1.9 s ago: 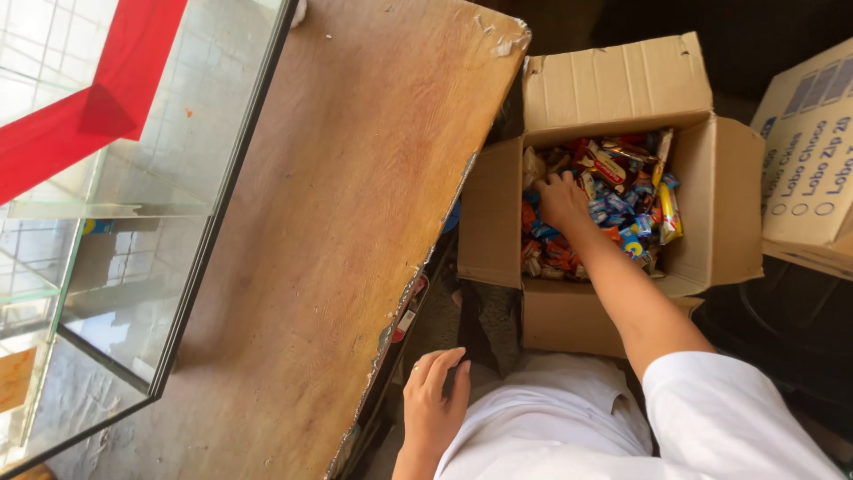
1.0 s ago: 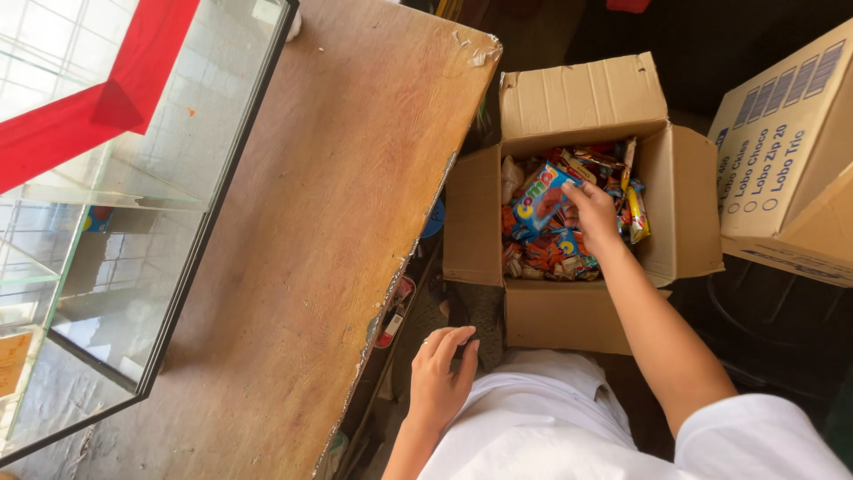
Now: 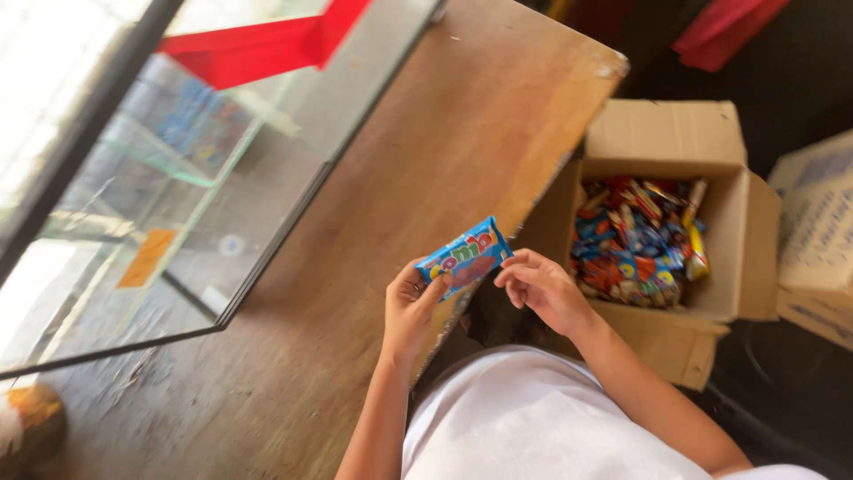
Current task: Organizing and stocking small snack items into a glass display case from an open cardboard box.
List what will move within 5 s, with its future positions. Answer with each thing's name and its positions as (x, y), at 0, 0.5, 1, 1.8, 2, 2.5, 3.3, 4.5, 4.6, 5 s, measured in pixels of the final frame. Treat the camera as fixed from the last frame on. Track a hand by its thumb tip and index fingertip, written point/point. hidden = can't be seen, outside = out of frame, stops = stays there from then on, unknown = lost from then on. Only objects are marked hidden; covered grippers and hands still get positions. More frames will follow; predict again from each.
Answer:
blue Combi snack pack: (464, 257) (270, 208) (260, 180) (245, 140) (228, 144) stops
blue Combi snack pack: hidden hidden hidden hidden hidden hidden hidden (606, 216) (614, 216) (562, 257)
left hand: (445, 275)/(445, 261) (268, 232)/(259, 224) (240, 174)/(230, 169) (227, 168)/(205, 168) (233, 169)/(192, 171) (310, 218)/(272, 206) (519, 301)/(517, 283) (525, 306)/(522, 287) (527, 303)/(523, 284) (530, 298)/(517, 269)
right hand: (520, 269)/(509, 265) (493, 280)/(483, 277) (489, 273)/(485, 274) (483, 264)/(480, 270) (481, 264)/(478, 269) (468, 269)/(463, 270) (594, 237)/(596, 235) (632, 214)/(628, 214) (642, 218)/(636, 221) (608, 252)/(602, 251)

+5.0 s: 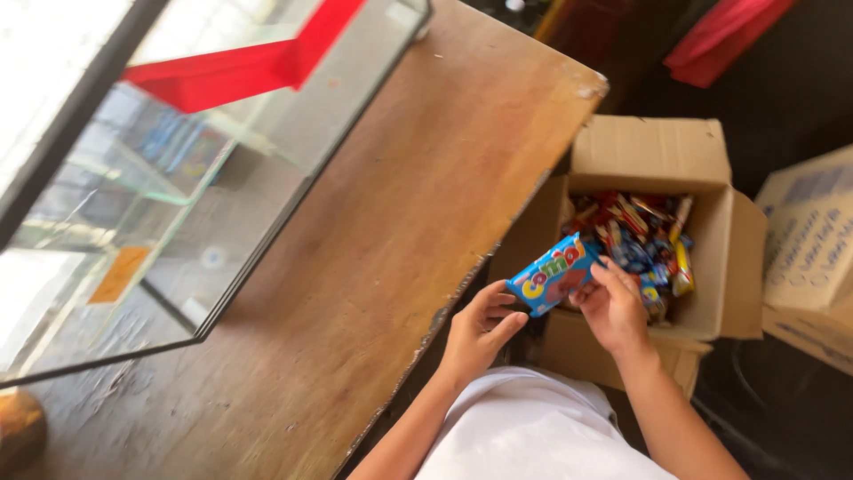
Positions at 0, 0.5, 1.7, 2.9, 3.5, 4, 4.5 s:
blue Combi snack pack: (552, 275) (410, 266) (207, 172) (207, 157) stops
left hand: (518, 316)/(506, 284) (390, 296)/(387, 282) (203, 200)/(184, 198) (240, 235)/(215, 234) (371, 259)/(357, 247) (464, 305)/(462, 292) (474, 327)/(468, 312)
right hand: (600, 267)/(594, 265) (480, 270)/(464, 266) (419, 307)/(418, 296) (395, 302)/(393, 297) (485, 276)/(486, 272) (569, 252)/(571, 248) (579, 247)/(570, 231)

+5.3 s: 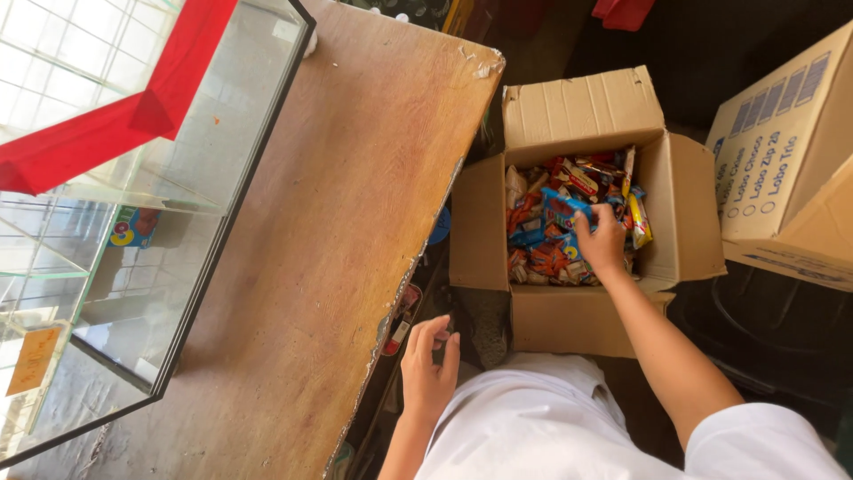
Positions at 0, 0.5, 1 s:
blue Combi snack pack: (566, 211) (536, 240) (436, 285)
left hand: (454, 337)/(447, 320) (457, 322)/(449, 300) (427, 336)/(408, 309)
right hand: (577, 213)/(588, 213) (573, 246)/(570, 243) (424, 316)/(415, 300)

